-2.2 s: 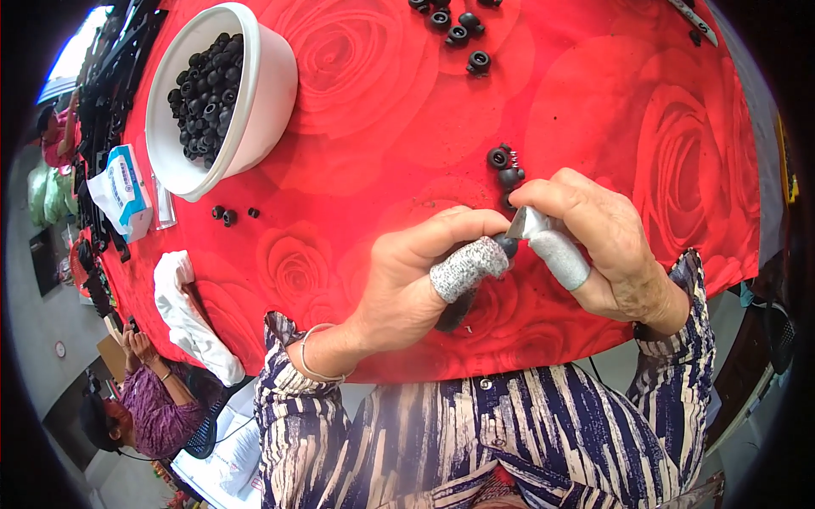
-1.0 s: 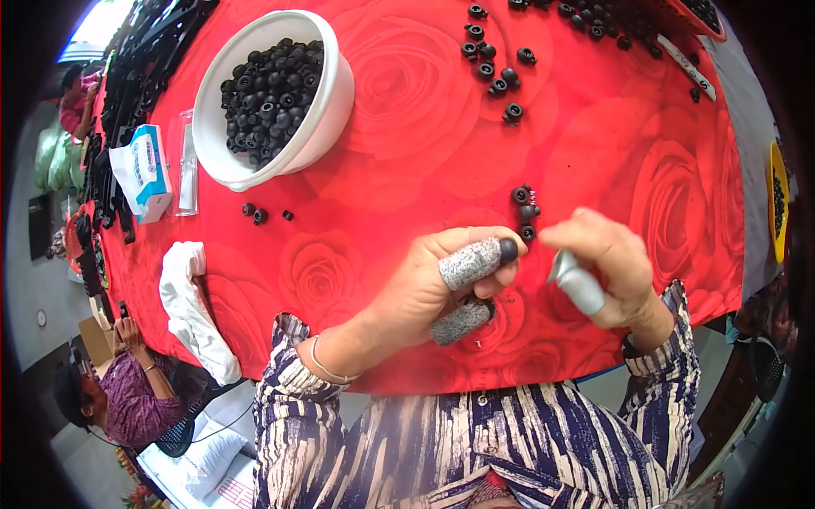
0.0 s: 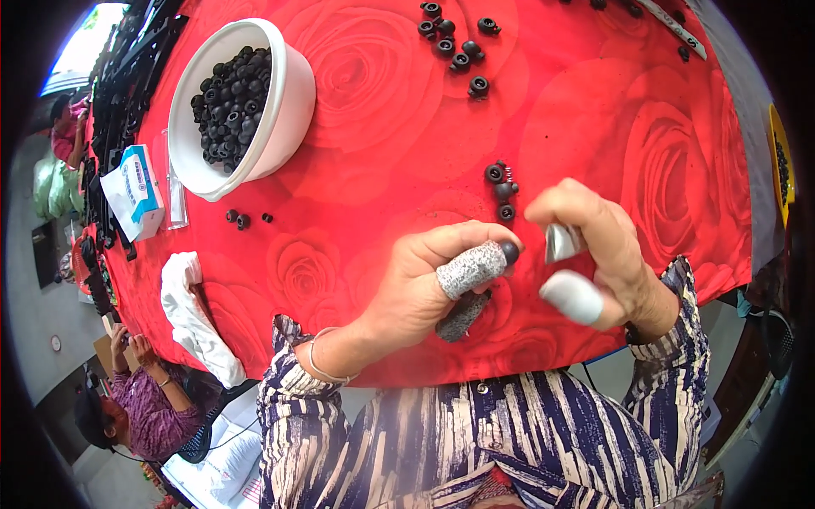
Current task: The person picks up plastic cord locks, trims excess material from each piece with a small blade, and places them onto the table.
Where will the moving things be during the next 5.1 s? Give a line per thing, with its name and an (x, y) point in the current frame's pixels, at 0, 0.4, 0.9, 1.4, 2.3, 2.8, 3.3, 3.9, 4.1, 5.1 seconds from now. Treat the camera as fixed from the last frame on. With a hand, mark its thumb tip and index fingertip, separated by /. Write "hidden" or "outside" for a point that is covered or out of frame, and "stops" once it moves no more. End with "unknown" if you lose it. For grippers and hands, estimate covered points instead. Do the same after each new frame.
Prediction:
small blade with wrapped handle: (558, 242) (527, 232) (523, 240) (533, 292) (566, 271) (557, 270) (569, 317) (570, 336) (566, 314) (522, 243)
black plastic cord lock: (508, 252) (512, 254) (512, 262) (509, 287) (523, 260) (520, 262) (525, 280) (520, 269) (516, 264) (507, 262)
left hand: (493, 261)/(514, 243) (498, 263)/(513, 237) (493, 264)/(515, 247) (490, 273)/(513, 273) (500, 266)/(505, 241) (505, 258)/(524, 250) (510, 279)/(525, 269) (506, 275)/(523, 266) (504, 269)/(519, 260) (492, 274)/(511, 248)
right hand: (538, 270)/(537, 229) (528, 246)/(525, 210) (532, 254)/(524, 221) (540, 295)/(530, 270) (520, 287)/(528, 250) (511, 289)/(518, 241) (520, 302)/(521, 257) (538, 293)/(540, 263) (532, 293)/(535, 263) (536, 261)/(522, 220)

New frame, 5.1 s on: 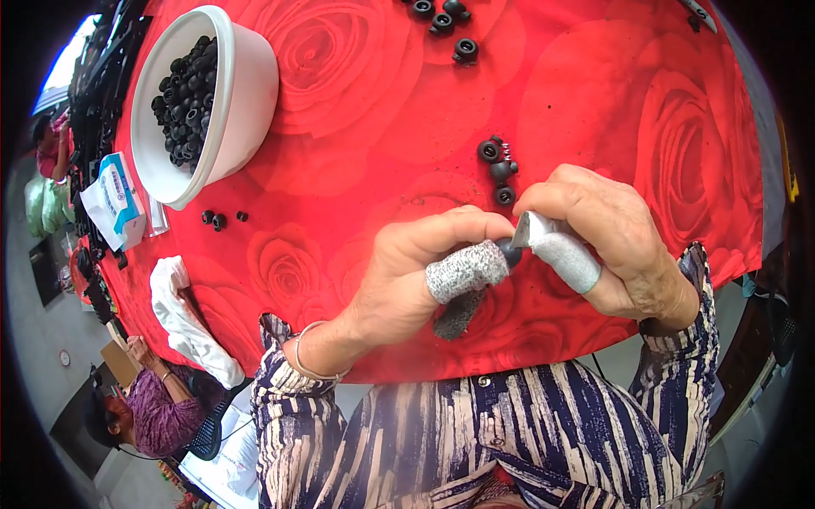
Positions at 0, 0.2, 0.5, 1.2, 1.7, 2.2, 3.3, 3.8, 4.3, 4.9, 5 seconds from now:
small blade with wrapped handle: (526, 230) (529, 233) (518, 296) (531, 222) (530, 227) (544, 284) (582, 115) (543, 72) (549, 83) (549, 97) (549, 94)
black plastic cord lock: (509, 252) (513, 256) (485, 216) (515, 248) (514, 250) (523, 247) hidden hidden hidden hidden hidden
handful of black cord locks: (444, 19) (444, 19) (444, 19) (444, 19) (444, 19) (444, 19) (444, 19) (444, 19) (444, 19) outside (461, 3)
left hand: (491, 267)/(513, 236) (492, 266)/(516, 237) (474, 217)/(500, 213) (497, 255)/(515, 230) (497, 258)/(515, 233) (497, 251)/(521, 233) (152, 144)/(145, 126) (490, 183)/(460, 128) (458, 172)/(452, 128) outside (507, 16)/outside
right hand: (542, 251)/(526, 204) (543, 253)/(529, 209) (533, 286)/(527, 250) (543, 232)/(536, 200) (538, 247)/(534, 209) (522, 273)/(523, 225) (551, 99)/(558, 88) (542, 73)/(540, 58) (542, 80)/(547, 69) (549, 97)/(548, 81) (546, 92)/(550, 80)

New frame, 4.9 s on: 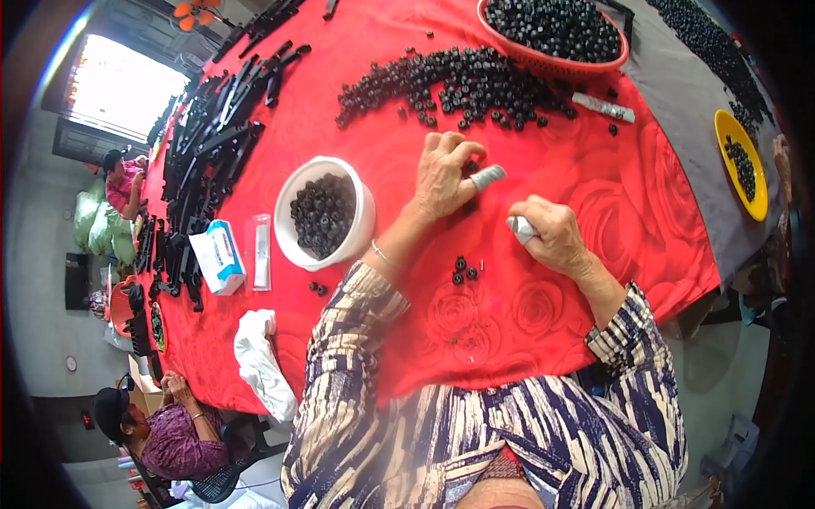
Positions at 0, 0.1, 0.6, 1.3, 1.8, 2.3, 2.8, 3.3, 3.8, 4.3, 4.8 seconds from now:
handful of black cord locks: (467, 171) (468, 173) (469, 262) (459, 279) stops
left hand: (490, 165)/(472, 152) (493, 176)/(481, 162) (482, 261)/(478, 242) outside outside outside outside outside (305, 489)/(296, 492) (347, 443)/(346, 453) (400, 391)/(395, 378)

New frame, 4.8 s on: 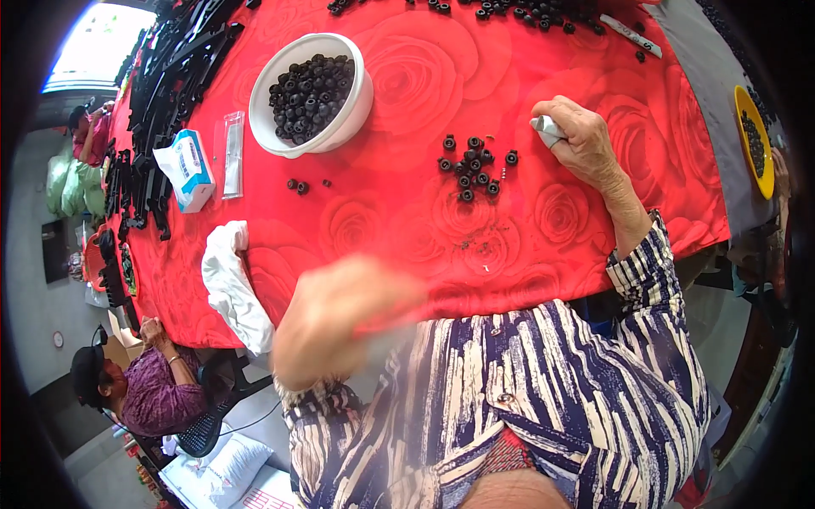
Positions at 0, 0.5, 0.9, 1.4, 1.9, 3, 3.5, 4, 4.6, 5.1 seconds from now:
small blade with wrapped handle: (541, 123) (535, 126) (538, 128) (499, 170) (473, 172) (440, 186) (509, 169) (504, 228) (505, 262) (501, 176)
black plastic cord lock: (446, 164) (449, 167) (429, 145) (421, 141) (401, 148) (366, 146) (421, 157) (455, 194) (454, 200) (453, 192)
left hand: (394, 309)/(389, 292) (442, 180)/(447, 162) (423, 154)/(435, 137) (410, 144)/(429, 142) (386, 152)/(410, 143) (359, 154)/(386, 138) (407, 162)/(430, 150) (445, 195)/(466, 186) (449, 206)/(474, 202) (453, 206)/(472, 193)
right hand: (537, 125)/(536, 115) (535, 125)/(535, 116) (539, 130)/(535, 118) (470, 166)/(463, 150) (449, 191)/(453, 190) (436, 187)/(432, 166) (461, 177)/(462, 151) (462, 215)/(453, 176) (476, 228)/(465, 197) (502, 200)/(482, 169)

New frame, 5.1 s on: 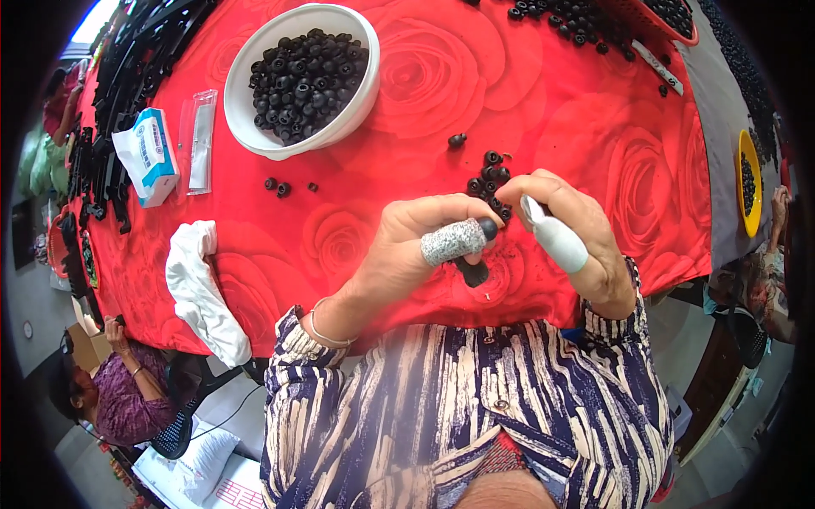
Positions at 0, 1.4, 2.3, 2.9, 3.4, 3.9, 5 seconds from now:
small blade with wrapped handle: (531, 210) (498, 211) (496, 208) (490, 210) (500, 200) (491, 210) (489, 216)
black plastic cord lock: (486, 229) (482, 225) (480, 221) (475, 222) (476, 218) (480, 224) (475, 216)
left hand: (474, 234)/(494, 220) (459, 229)/(483, 209) (455, 223)/(483, 205) (457, 212)/(480, 207) stops
right hand: (528, 236)/(512, 198) (508, 227)/(503, 192) (506, 224)/(504, 191) (496, 235)/(495, 203) (509, 216)/(505, 180) (504, 226)/(498, 193) (500, 228)/(496, 196)

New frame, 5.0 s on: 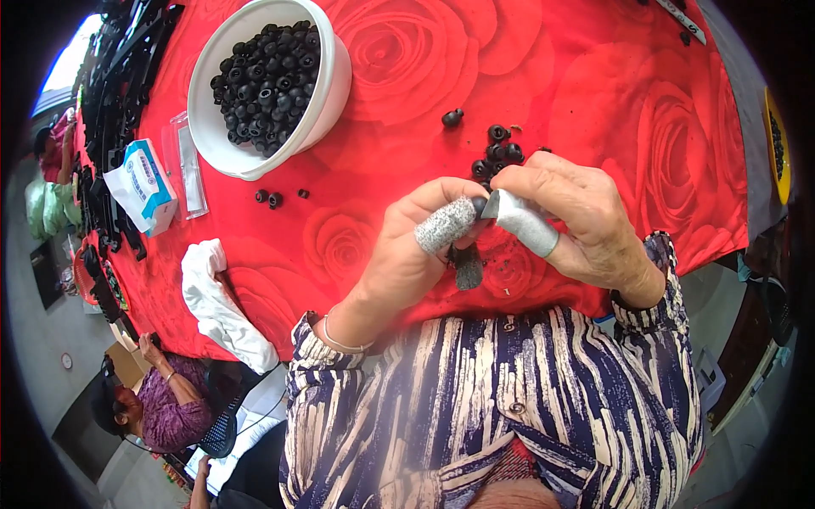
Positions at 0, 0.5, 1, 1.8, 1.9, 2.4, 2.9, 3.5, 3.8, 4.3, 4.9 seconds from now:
small blade with wrapped handle: (495, 205) (536, 226) (510, 251) (535, 222) (530, 225) (559, 251) (610, 213) (564, 211) (524, 210) (540, 209) (545, 219)
black plastic cord lock: (479, 207) (481, 209) (492, 218) (498, 219) (495, 219) (491, 214) hidden hidden hidden hidden hidden
black plastic cord lock: (452, 118) (452, 118) (452, 118) (452, 118) (452, 118) (452, 118) (452, 118) (466, 137) (502, 172) (503, 203) (498, 218)
left hand: (458, 210)/(480, 192) (455, 223)/(471, 190) (469, 217)/(490, 194) (474, 216)/(502, 206) (469, 221)/(496, 210) (471, 219)/(492, 203) (272, 126)/(244, 108) (457, 146)/(475, 132) (478, 168)/(502, 171) (478, 199)/(499, 188) (474, 222)/(497, 211)
right hand: (510, 217)/(501, 182) (515, 236)/(504, 195) (506, 239)/(494, 199) (496, 235)/(492, 197) (494, 234)/(485, 195) (514, 219)/(520, 205) (553, 169)/(575, 149) (518, 196)/(531, 163) (505, 201)/(511, 164) (497, 226)/(500, 187) (496, 237)/(494, 205)

